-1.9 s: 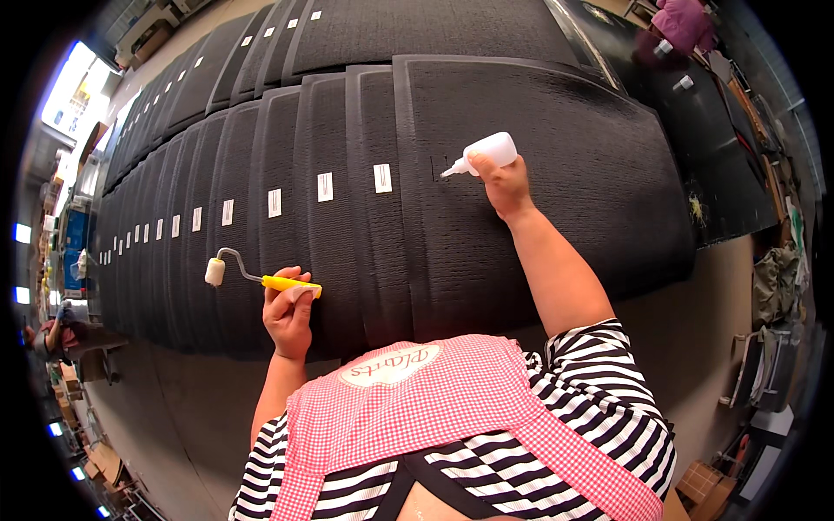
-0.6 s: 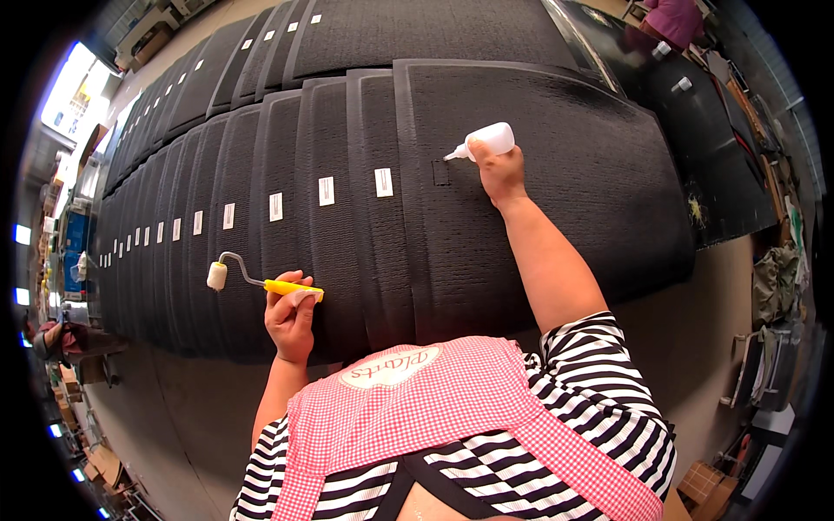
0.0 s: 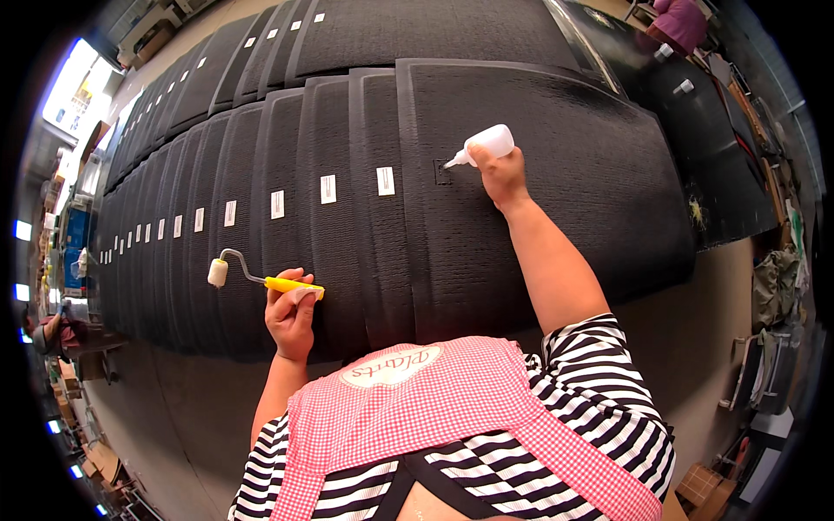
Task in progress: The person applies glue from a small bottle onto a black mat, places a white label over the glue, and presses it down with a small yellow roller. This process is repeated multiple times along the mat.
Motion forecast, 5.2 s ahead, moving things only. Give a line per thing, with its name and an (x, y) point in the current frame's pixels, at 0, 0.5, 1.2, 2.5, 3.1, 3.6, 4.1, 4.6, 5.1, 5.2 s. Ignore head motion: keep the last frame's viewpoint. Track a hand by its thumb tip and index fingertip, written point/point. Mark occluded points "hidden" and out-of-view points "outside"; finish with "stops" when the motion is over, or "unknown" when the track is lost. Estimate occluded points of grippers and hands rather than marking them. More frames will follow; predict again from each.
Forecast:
small white glue bottle: (485, 145) (486, 154) (429, 86) (393, 106) stops
small yellow-handled roller: (263, 280) (263, 280) (265, 281) (268, 276) (304, 236) (312, 233) (307, 252) stops
single white label: hidden hidden hidden hidden (352, 243) (414, 220) (460, 206) (443, 186) (440, 176) (440, 176)
small stack of white labels: (301, 294) (301, 294) (303, 294) (309, 289) (341, 250) (349, 252) (343, 273) stops
left hand: (312, 294)/(313, 293) (313, 295)/(312, 293) (313, 293)/(313, 292) (317, 289)/(319, 289) (346, 260)/(354, 250) (351, 253)/(360, 249) (351, 274)/(353, 271) stops
right hand: (471, 146)/(469, 150) (473, 156)/(470, 158) (439, 74)/(425, 99) (411, 104)/(383, 108) (362, 255)/(362, 248) (416, 216)/(408, 212) (473, 207)/(471, 202) (453, 178)/(452, 177) (446, 168)/(448, 167) (445, 167)/(448, 168)

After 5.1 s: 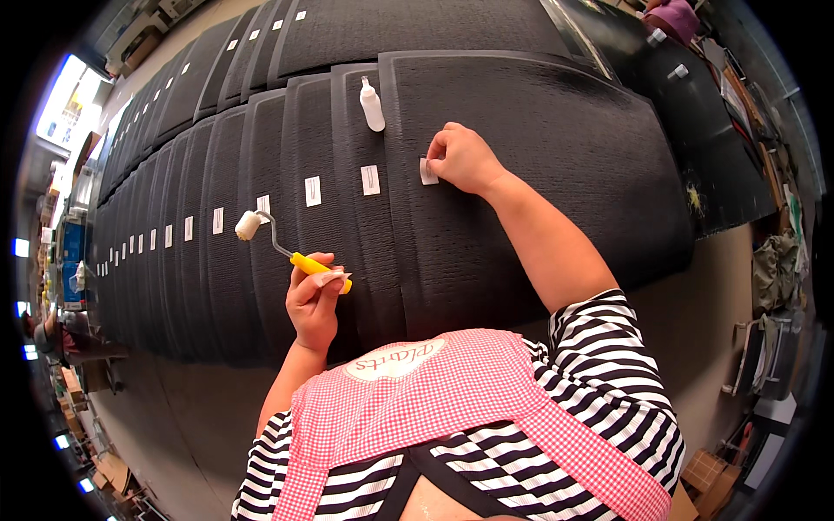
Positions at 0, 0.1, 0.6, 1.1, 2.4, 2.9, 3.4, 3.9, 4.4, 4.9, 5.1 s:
small yellow-handled roller: (293, 257) (293, 257) (294, 257) (293, 257) (439, 226) (440, 202) (450, 192) (453, 192) (444, 215) (445, 225) (464, 220)
small stack of white labels: (330, 279) (330, 279) (330, 277) (329, 277) (399, 247) (424, 284) stops
left hand: (338, 280)/(339, 275) (338, 280)/(339, 277) (340, 279)/(341, 277) (338, 279)/(339, 275) (402, 251)/(412, 251) (423, 291)/(427, 285) (422, 288)/(428, 282) stops
right hand: (433, 163)/(435, 162) (432, 162)/(435, 163) (432, 158)/(435, 156) (428, 172)/(432, 166) (444, 268)/(451, 222) (442, 230)/(448, 196) (453, 222)/(461, 186) (457, 219)/(462, 188) (448, 246)/(453, 208) (446, 260)/(452, 222) (460, 257)/(479, 220)

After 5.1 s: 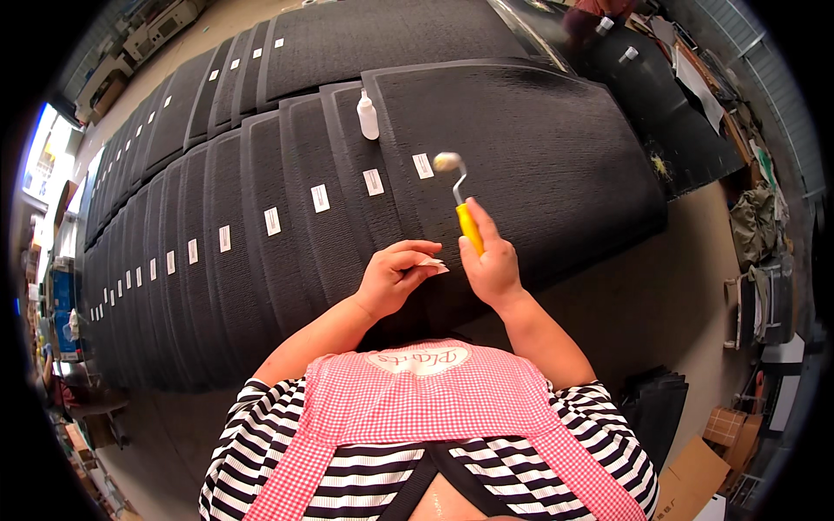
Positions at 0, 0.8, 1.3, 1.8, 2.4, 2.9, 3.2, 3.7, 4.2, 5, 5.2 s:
small white glue bottle: (367, 117) (367, 117) (354, 122) (216, 355) (121, 389) (98, 384) (96, 353) (95, 317) (82, 333) stops
small yellow-handled roller: (461, 206) (291, 259) (218, 369) (173, 472) (154, 492) (124, 472) (101, 443) (71, 395) (65, 369) (73, 376) (72, 376)
small stack of white labels: (434, 264) (331, 277) (267, 362) (209, 457) (182, 490) (147, 474) (121, 446) (88, 398) (80, 367) (76, 329) hidden
left hand: (433, 271)/(437, 264) (334, 281)/(341, 272) (271, 362)/(274, 355) (208, 456)/(210, 450) (181, 489)/(183, 484) (145, 473)/(149, 470) (119, 445)/(121, 443) (86, 397)/(88, 395) (79, 369)/(82, 364) (89, 382)/(90, 379) (88, 381)/(87, 379)
right hand: (462, 239)/(474, 203) (396, 179)/(395, 177) (346, 134)/(346, 124) (219, 369)/(212, 350) (127, 398)/(122, 385) (102, 391)/(99, 383) (99, 358)/(97, 350) (97, 322)/(97, 313) (82, 371)/(78, 361) (74, 324)/(74, 321) (73, 328)/(73, 324)

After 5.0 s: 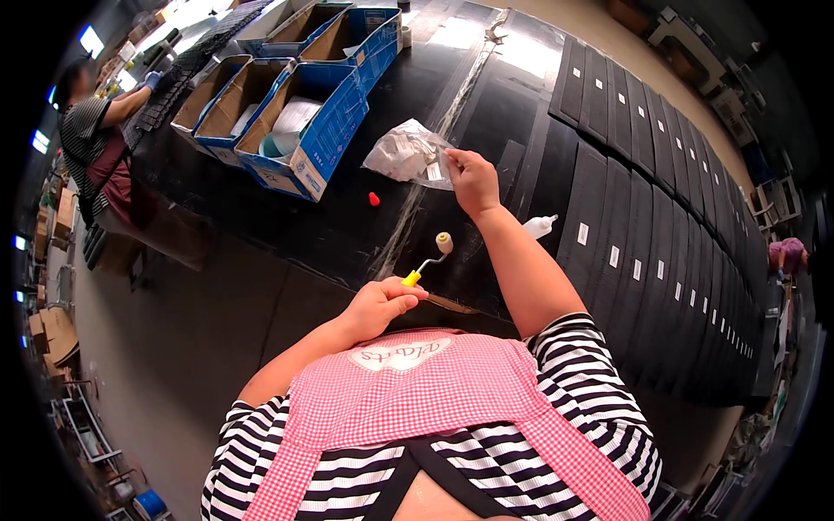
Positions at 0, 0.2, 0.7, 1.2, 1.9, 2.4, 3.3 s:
small white glue bottle: (538, 227) (538, 227) (538, 227) (510, 232) (472, 251) (473, 264) (492, 283)
small yellow-handled roller: (417, 272) (405, 268) (441, 244) (453, 239) stops
small red bottle cap: (374, 199) (374, 199) (374, 199) (368, 201) (439, 237) (450, 246) (462, 275)
left hand: (415, 302)/(424, 299) (403, 295)/(414, 292) (433, 265)/(422, 254) (374, 202)/(374, 192) (435, 232)/(433, 233) (449, 248)/(446, 237) (460, 289)/(456, 273)
right hand: (450, 161)/(449, 153) (459, 170)/(458, 159) (529, 264)/(554, 251) (501, 242)/(502, 226) (467, 266)/(472, 239) (473, 253)/(449, 267) (492, 264)/(457, 284)

